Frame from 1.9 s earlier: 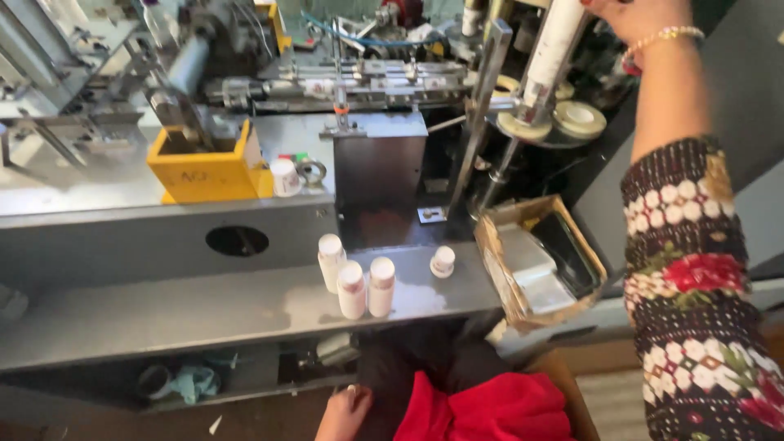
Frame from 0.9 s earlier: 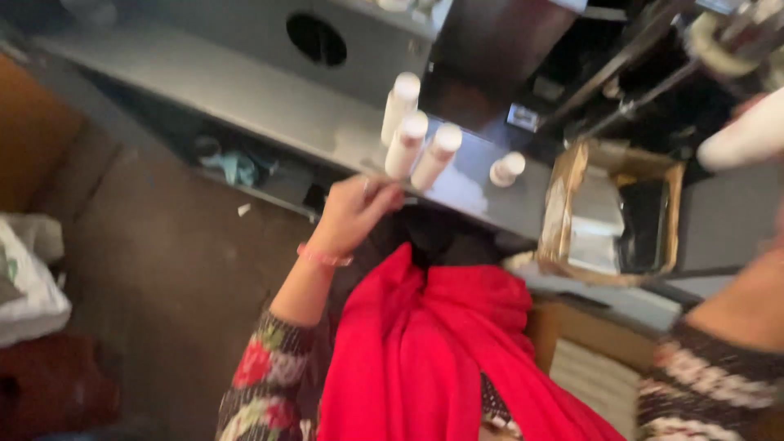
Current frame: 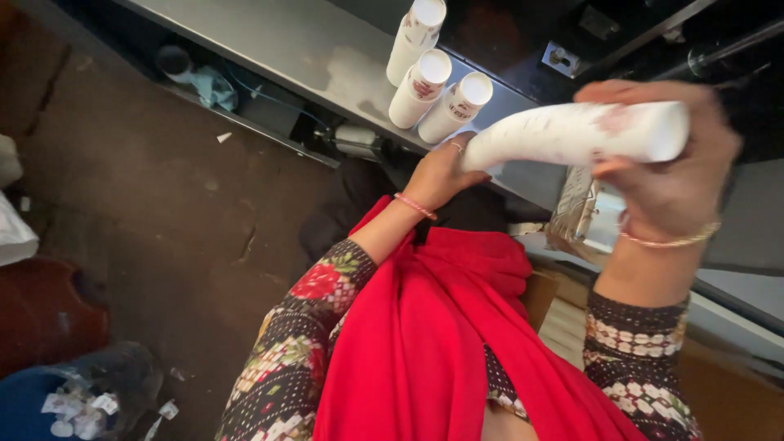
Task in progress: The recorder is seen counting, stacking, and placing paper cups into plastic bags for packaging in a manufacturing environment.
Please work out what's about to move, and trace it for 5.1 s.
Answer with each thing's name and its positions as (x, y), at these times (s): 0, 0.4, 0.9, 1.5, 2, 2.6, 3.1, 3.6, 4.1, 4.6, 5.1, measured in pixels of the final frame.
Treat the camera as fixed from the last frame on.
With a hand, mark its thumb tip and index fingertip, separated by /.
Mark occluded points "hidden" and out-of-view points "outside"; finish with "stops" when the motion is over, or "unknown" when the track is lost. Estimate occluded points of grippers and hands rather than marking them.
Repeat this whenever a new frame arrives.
tall stack of white printed paper cups: (570, 132) (561, 128) (557, 116) (557, 117) (571, 117) (523, 97) (513, 85) stops
stack of white printed paper cups: (454, 107) (454, 107) (454, 107) (454, 107) (454, 107) (489, 62) (471, 61) stops
short stack of white paper cups: hidden hidden hidden hidden hidden (547, 132) (483, 153) (456, 129) (449, 124) (441, 118) (447, 102)
small stack of white paper cups: hidden hidden hidden hidden hidden hidden hidden hidden hidden (510, 107) (516, 145)
left hand: (486, 180)/(475, 140) (468, 165)/(457, 146) (487, 150)/(471, 162) (483, 154)/(476, 169) (482, 153)/(471, 171) (492, 134)/(475, 133) (399, 143)/(392, 148) (396, 141)/(391, 144) (439, 147)/(435, 165) (435, 148)/(426, 168) (438, 141)/(439, 141)
right hand: (589, 169)/(630, 101) (515, 153)/(541, 106) (505, 144)/(536, 98) (499, 147)/(523, 108) (524, 130)/(549, 95) (533, 140)/(570, 109) (456, 174)/(477, 139) (438, 159)/(452, 119) (447, 141)/(456, 94) (474, 122)/(487, 80) (511, 151)/(538, 133)

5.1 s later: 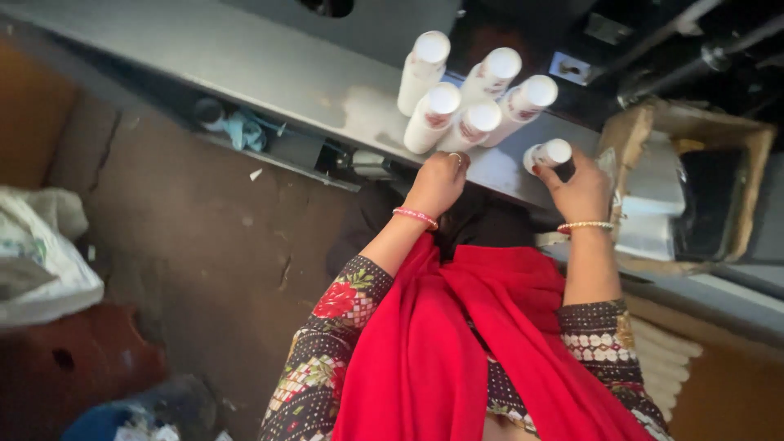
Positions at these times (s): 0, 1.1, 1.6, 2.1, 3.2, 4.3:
short stack of white paper cups: (469, 127) (463, 85) stops
tall stack of white printed paper cups: hidden hidden hidden hidden (523, 132) (484, 125)
left hand: (464, 166)/(466, 165) (503, 144)/(502, 142) (504, 142)/(507, 137) (499, 145)/(502, 142) (458, 200)/(450, 163) (452, 156)/(448, 169)
right hand: (540, 167)/(566, 146) outside unknown

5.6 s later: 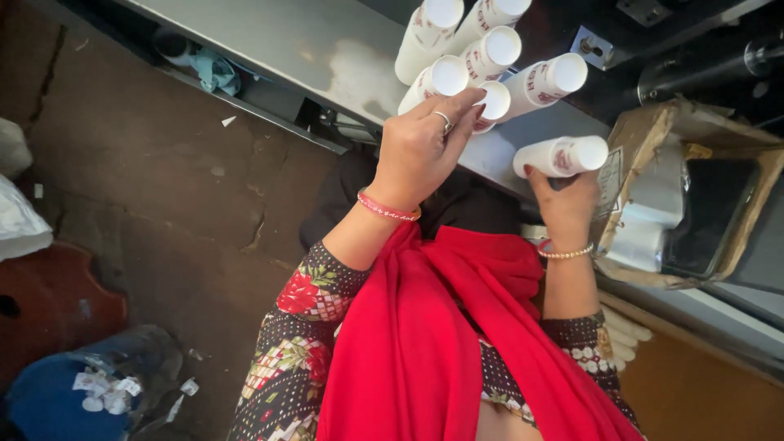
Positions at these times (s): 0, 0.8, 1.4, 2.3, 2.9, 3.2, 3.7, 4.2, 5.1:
small stack of white paper cups: (557, 157) (584, 136) stops
tall stack of white printed paper cups: (488, 105) (467, 120) (506, 213) (526, 228) (536, 227) (528, 230) (534, 234) (530, 227) (543, 233)
left hand: (475, 114)/(480, 92) (458, 153)/(444, 127) (490, 239)/(473, 192) (497, 255)/(473, 209) (492, 252)/(485, 201) (489, 254)/(489, 200) (491, 262)/(492, 215) (486, 257)/(481, 205) (485, 253)/(486, 207)
right hand: (528, 170)/(566, 144) (448, 154)/(471, 122) (514, 233)/(523, 189) (538, 253)/(555, 209) (526, 254)/(553, 204) (526, 257)/(550, 209) (542, 266)/(562, 211) (533, 252)/(554, 206) (530, 254)/(554, 210)

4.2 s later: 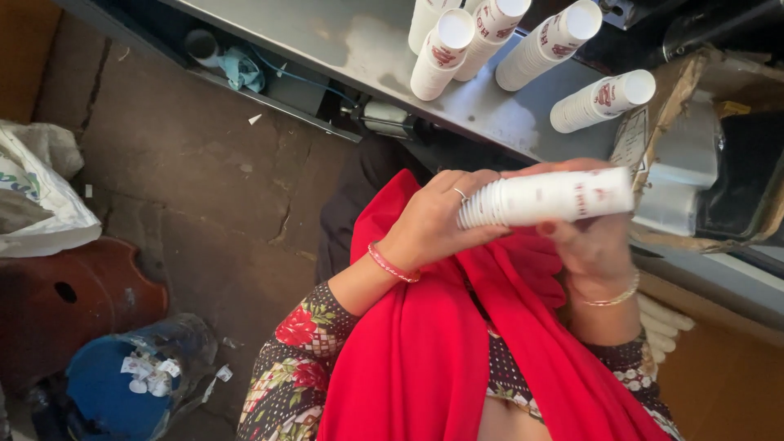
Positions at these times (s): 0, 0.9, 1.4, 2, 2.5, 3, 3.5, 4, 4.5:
tall stack of white printed paper cups: (546, 197) (559, 202) (574, 208) (606, 199) (505, 130) (484, 95) (478, 83) (480, 90) (477, 98)
left hand: (501, 231)/(494, 176) (499, 226)/(499, 177) (505, 226)/(504, 176) (507, 229)/(503, 166) (451, 115)/(449, 89) (450, 70)/(453, 47) (429, 52)/(432, 22) (444, 61)/(444, 43) (428, 105)/(430, 91)
right hand: (550, 222)/(571, 173) (546, 224)/(572, 177) (543, 228)/(582, 186) (568, 222)/(608, 172) (482, 146)/(507, 106) (465, 122)/(479, 76) (500, 111)/(516, 69) (499, 83)/(514, 68) (662, 95)/(684, 93)

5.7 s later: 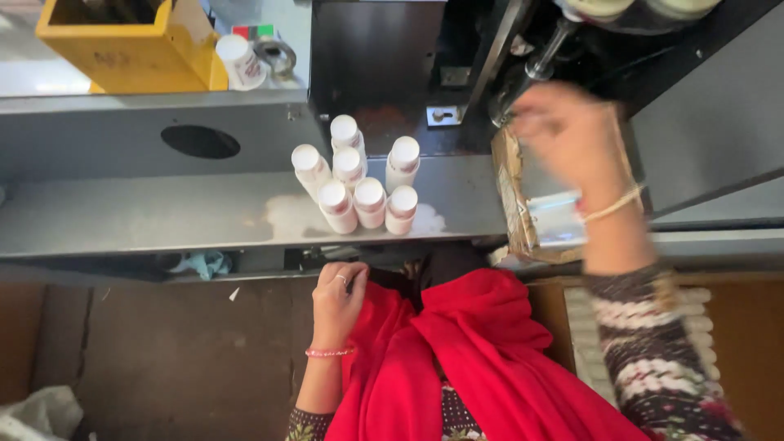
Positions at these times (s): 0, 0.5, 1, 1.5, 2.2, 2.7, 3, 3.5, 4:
stack of white printed paper cups: hidden hidden hidden (405, 286) (402, 201) (397, 199) (396, 187) (436, 168) (429, 158)
left hand: (364, 271)/(363, 266) (356, 290)/(359, 287) (340, 298)/(372, 271) (379, 265)/(400, 263) (372, 235)/(383, 240) (376, 234)/(383, 247) (368, 232)/(379, 246) (376, 245)/(378, 257) (385, 259)/(388, 267)

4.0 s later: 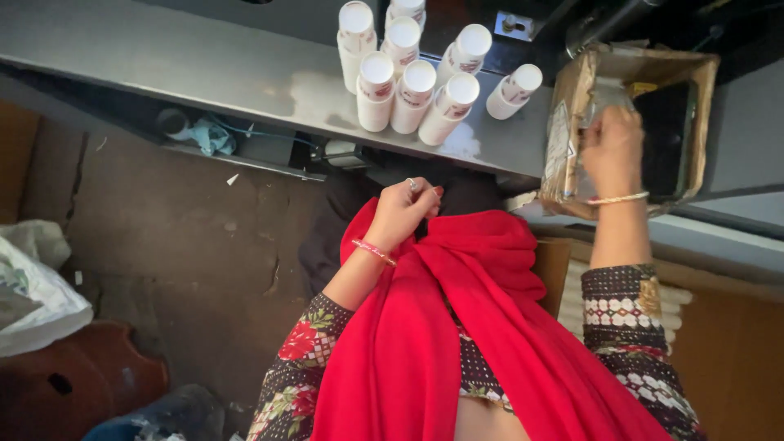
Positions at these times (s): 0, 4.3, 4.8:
clear plastic bag: (600, 116) (437, 140) (439, 137)
left hand: (436, 190)/(435, 200) (421, 147)/(442, 130) outside

